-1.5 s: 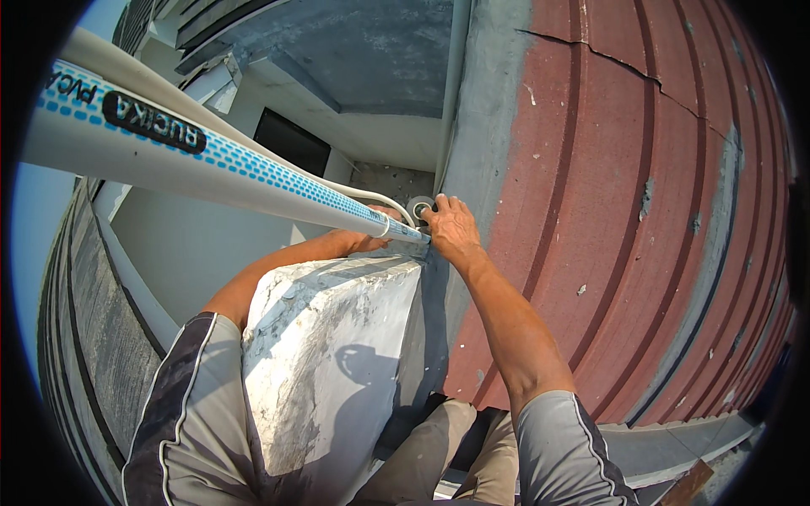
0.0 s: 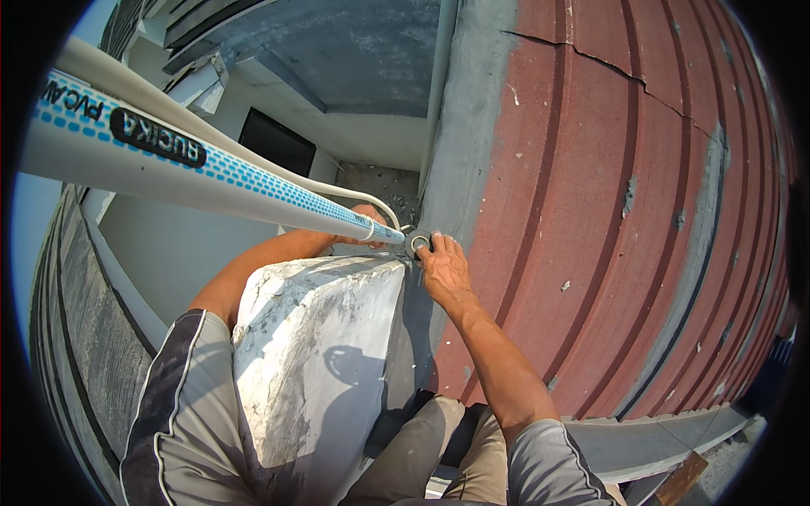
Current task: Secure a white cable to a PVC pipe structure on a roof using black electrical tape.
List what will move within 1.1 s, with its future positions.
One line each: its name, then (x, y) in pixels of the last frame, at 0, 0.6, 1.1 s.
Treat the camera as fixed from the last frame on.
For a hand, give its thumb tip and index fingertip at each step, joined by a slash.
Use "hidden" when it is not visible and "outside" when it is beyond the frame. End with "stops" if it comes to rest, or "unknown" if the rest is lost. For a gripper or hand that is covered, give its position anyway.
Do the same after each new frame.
left hand: (383, 239)/(385, 226) (391, 253)/(401, 234) (399, 256)/(404, 241)

